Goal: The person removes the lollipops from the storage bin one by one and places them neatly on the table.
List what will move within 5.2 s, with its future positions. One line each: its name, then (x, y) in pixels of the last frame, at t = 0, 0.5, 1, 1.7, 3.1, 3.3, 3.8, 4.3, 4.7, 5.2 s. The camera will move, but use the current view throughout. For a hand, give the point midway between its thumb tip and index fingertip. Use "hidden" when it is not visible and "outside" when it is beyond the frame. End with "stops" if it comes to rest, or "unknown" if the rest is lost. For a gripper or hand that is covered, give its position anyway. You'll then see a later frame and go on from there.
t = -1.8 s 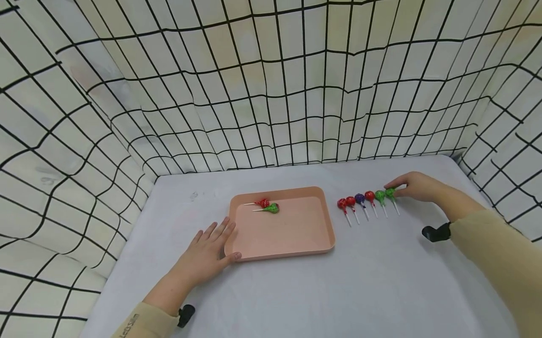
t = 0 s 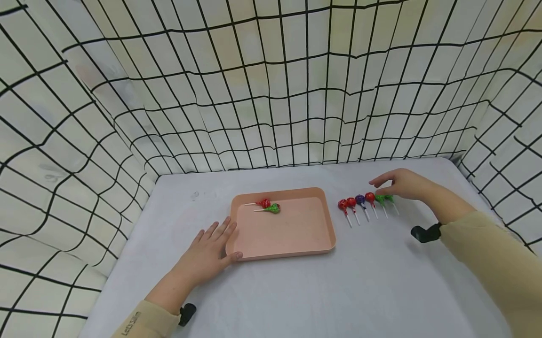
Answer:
right hand: (360, 189) (342, 190) (321, 192) (287, 196) (264, 208) (264, 208) (270, 209) stops

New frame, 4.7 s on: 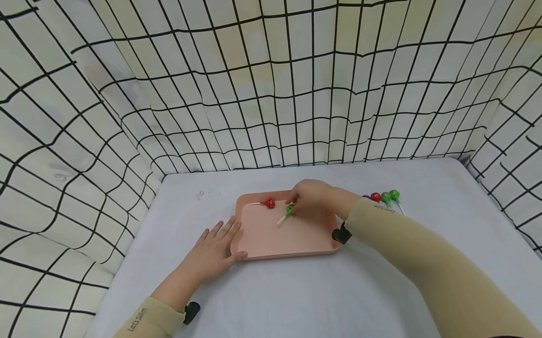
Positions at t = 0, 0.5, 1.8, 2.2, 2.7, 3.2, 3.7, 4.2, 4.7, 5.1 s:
green lollipop: (289, 211) (288, 211) (293, 214) (294, 210) (303, 203) (320, 196) (347, 192) (379, 193) (405, 192) (407, 193)
right hand: (279, 208) (278, 209) (281, 210) (283, 206) (290, 199) (307, 194) (333, 190) (365, 191) (390, 189) (391, 191)

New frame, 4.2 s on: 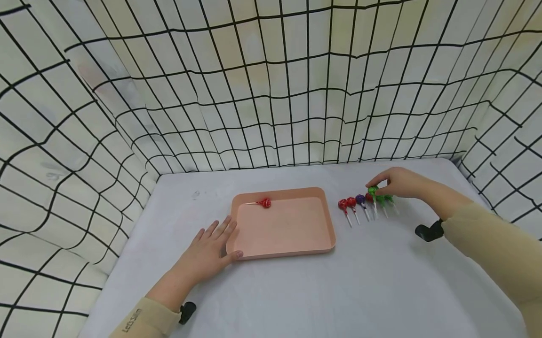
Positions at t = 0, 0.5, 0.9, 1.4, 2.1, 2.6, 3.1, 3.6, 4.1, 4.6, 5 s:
green lollipop: (373, 192) (399, 191) stops
right hand: (359, 191) (384, 189) (385, 191) (383, 192) (380, 186) (369, 186) (346, 189) (320, 189) (298, 191) (278, 195) (270, 199)

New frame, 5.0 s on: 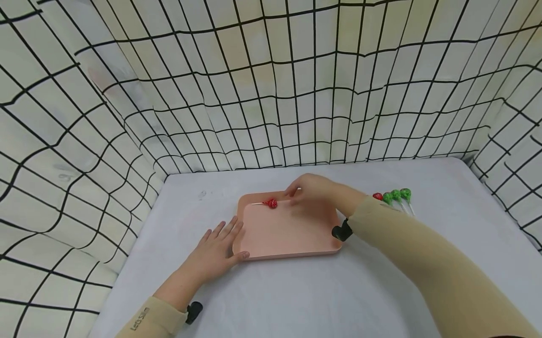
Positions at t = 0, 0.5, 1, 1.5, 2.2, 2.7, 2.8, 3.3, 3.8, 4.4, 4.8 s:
red lollipop: (271, 203) (271, 203) (271, 203) (271, 203) (279, 208) (284, 209) (284, 208) (284, 208) (284, 209) (291, 211) (290, 212)
right hand: (276, 199) (270, 205) (263, 205) (260, 207) (269, 209) (273, 208) stops

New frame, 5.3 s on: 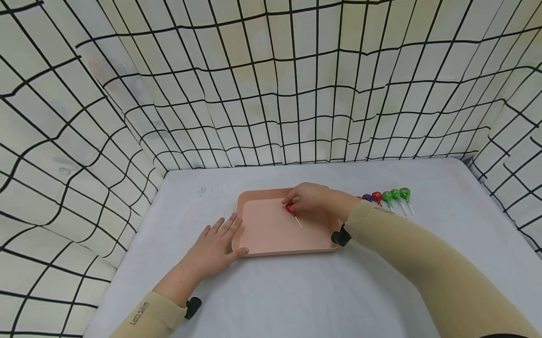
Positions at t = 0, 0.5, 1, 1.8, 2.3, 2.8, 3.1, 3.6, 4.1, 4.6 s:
red lollipop: (290, 208) (291, 209) (292, 207) (300, 198) (317, 190) (341, 188) (359, 188) (398, 189) (417, 189) hidden
right hand: (276, 207) (277, 208) (278, 205) (286, 195) (304, 188) (327, 186) (345, 186) (384, 187) (401, 187) unknown

